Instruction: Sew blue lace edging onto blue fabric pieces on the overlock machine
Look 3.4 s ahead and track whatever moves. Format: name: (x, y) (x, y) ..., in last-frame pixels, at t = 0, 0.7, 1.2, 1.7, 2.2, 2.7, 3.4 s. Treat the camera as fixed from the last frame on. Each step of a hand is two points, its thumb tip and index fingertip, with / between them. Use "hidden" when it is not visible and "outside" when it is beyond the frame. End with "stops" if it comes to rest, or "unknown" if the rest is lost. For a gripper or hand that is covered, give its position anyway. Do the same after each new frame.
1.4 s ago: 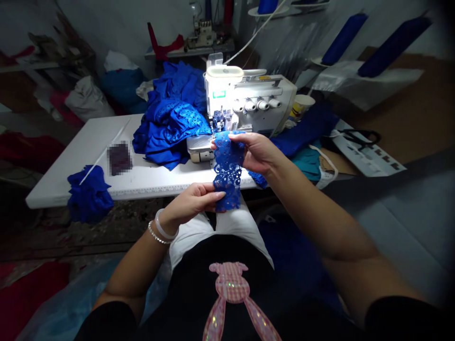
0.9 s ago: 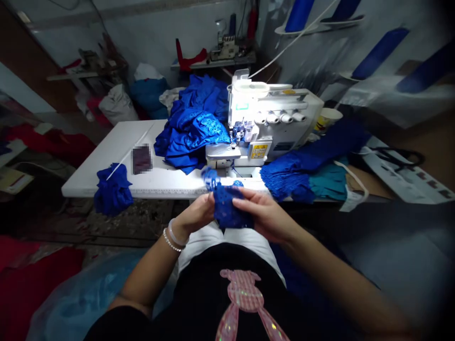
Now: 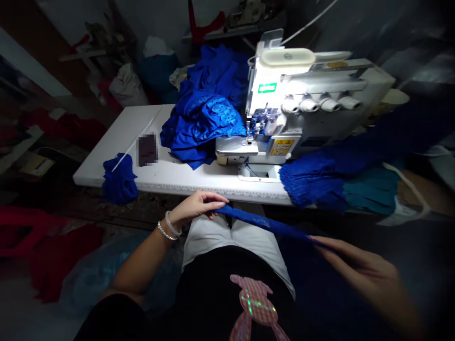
blue lace strip: (262, 223) (277, 232) (302, 252) (336, 219) (362, 146) (317, 153) (317, 153)
left hand: (227, 207)/(229, 204) (233, 211)/(236, 207) (271, 225)/(287, 253) (295, 207)/(325, 239) (333, 183)/(332, 179) (157, 157)/(138, 141) (164, 145)/(160, 133)
right hand: (318, 252)/(311, 240) (321, 240)/(322, 246) (310, 253)/(292, 233) (367, 193)/(348, 180) unknown

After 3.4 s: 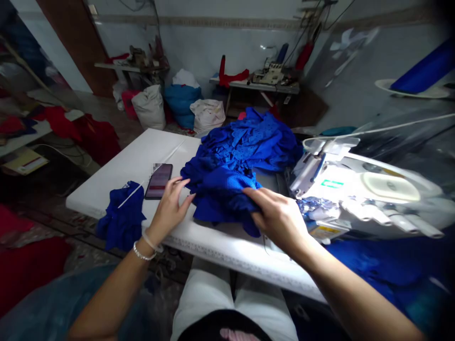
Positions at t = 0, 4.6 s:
bundle of blue fabric pieces: (224, 197) (278, 265)
right hand: (256, 197)/(244, 185) (299, 245)/(294, 242)

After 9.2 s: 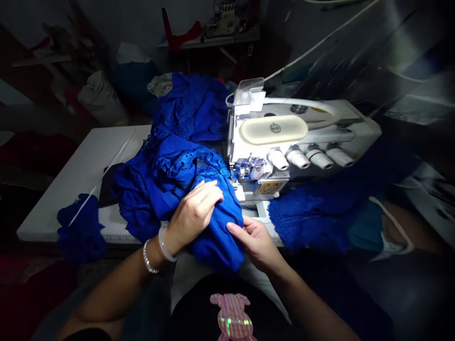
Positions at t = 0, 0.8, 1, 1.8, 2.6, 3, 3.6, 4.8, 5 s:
blue lace strip: (327, 204) (327, 204) (327, 204) (325, 207) (252, 207) (231, 208) (225, 209) (230, 220) (231, 220)
blue fabric piece: (217, 227) (231, 235) (221, 217) (225, 215) (250, 237) (224, 242) (213, 232) (222, 236) (222, 236)
left hand: (212, 198)/(224, 198) (241, 208)/(242, 188) (233, 210)/(245, 191) (218, 232)/(231, 224) (269, 229)/(280, 219) (227, 187)/(233, 180) (227, 185)/(224, 173) (224, 212)/(239, 201) (224, 212)/(239, 201)
right hand: (226, 222)/(218, 219) (234, 258)/(231, 267) (244, 265)/(244, 270) (356, 220)/(359, 221) (254, 276)/(255, 249) (238, 241)/(234, 244) (230, 229)/(229, 238) (236, 236)/(235, 195) (236, 235)/(236, 192)

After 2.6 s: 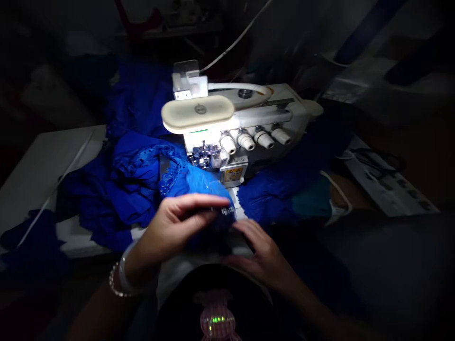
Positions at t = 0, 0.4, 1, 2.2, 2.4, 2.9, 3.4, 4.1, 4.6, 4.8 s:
blue lace strip: (212, 194) (193, 199) (189, 201) (195, 211) (196, 211) (198, 213) (196, 196) (197, 217) (198, 214) (192, 210)
blue fabric piece: (199, 223) (181, 233) (172, 226) (181, 228) (182, 228) (183, 230) (186, 218) (194, 235) (208, 228) (200, 226)
left hand: (217, 212)/(226, 201) (181, 178)/(188, 170) (186, 177)/(182, 165) (186, 204)/(199, 190) (186, 204)/(199, 191) (201, 205)/(202, 186) (200, 199)/(202, 179) (175, 204)/(193, 193) (197, 211)/(206, 195) (190, 216)/(199, 195)
right hand: (222, 259)/(223, 235) (202, 230)/(202, 234) (195, 220)/(196, 229) (201, 225)/(199, 185) (202, 224)/(199, 183) (201, 221)/(202, 181) (196, 212)/(209, 178) (226, 272)/(228, 273) (226, 216)/(229, 209) (203, 204)/(203, 198)

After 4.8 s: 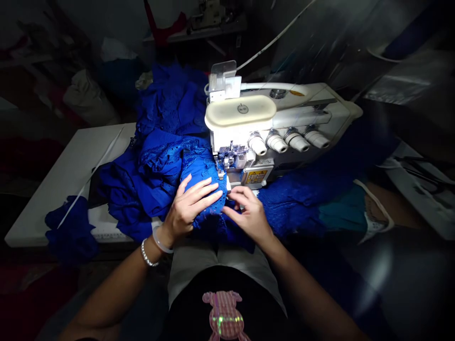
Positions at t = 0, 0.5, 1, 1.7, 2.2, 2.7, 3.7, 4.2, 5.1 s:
blue lace strip: (213, 208) (209, 207) (219, 200) (211, 188) (217, 188) (219, 186) (207, 194) (204, 191) (222, 226)
blue fabric piece: (224, 225) (222, 231) (202, 195) (220, 208) (204, 184) (200, 174) (208, 219) (214, 214) (193, 187)
left hand: (213, 214)/(223, 194) (207, 204)/(219, 192) (220, 247)/(233, 241) (207, 209)/(217, 194) (212, 226)/(227, 215) (218, 230)/(231, 223) (205, 193)/(213, 188) (203, 198)/(213, 188) (230, 287)/(242, 287)
right hand: (224, 204)/(224, 198) (216, 227)/(215, 223) (221, 239)/(209, 216) (226, 216)/(220, 210) (232, 219)/(220, 200) (221, 215)/(211, 214) (217, 263)/(214, 265) (233, 240)/(231, 240) (242, 293)/(238, 254)

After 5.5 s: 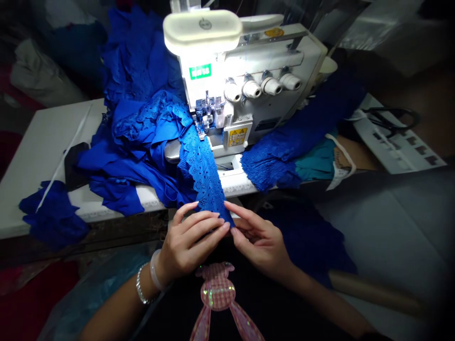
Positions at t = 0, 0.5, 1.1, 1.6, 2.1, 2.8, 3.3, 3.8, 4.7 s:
blue lace strip: (204, 175) (199, 186) (197, 171) (184, 128) (155, 110) (162, 114) stops
blue fabric piece: (167, 133) (151, 123) (155, 112) (151, 114) (138, 121) (135, 118) stops
blue fabric piece: hidden hidden hidden hidden hidden (209, 184) (199, 181) (188, 161) (201, 183)
left hand: (215, 234)/(228, 228) (196, 167)/(203, 157) (191, 163)/(203, 155) (188, 150)/(201, 151) (183, 144)/(184, 131) (189, 180)/(196, 188) (187, 170)/(190, 165) (177, 131)/(168, 126) (209, 157)/(205, 138)
right hand: (230, 230)/(221, 203) (214, 251)/(197, 248) (227, 232)/(209, 224) (210, 172)/(200, 166) (189, 173)/(191, 167) (209, 163)/(195, 170) (213, 178)/(197, 179) (205, 154)/(200, 163) (207, 215)/(214, 225)

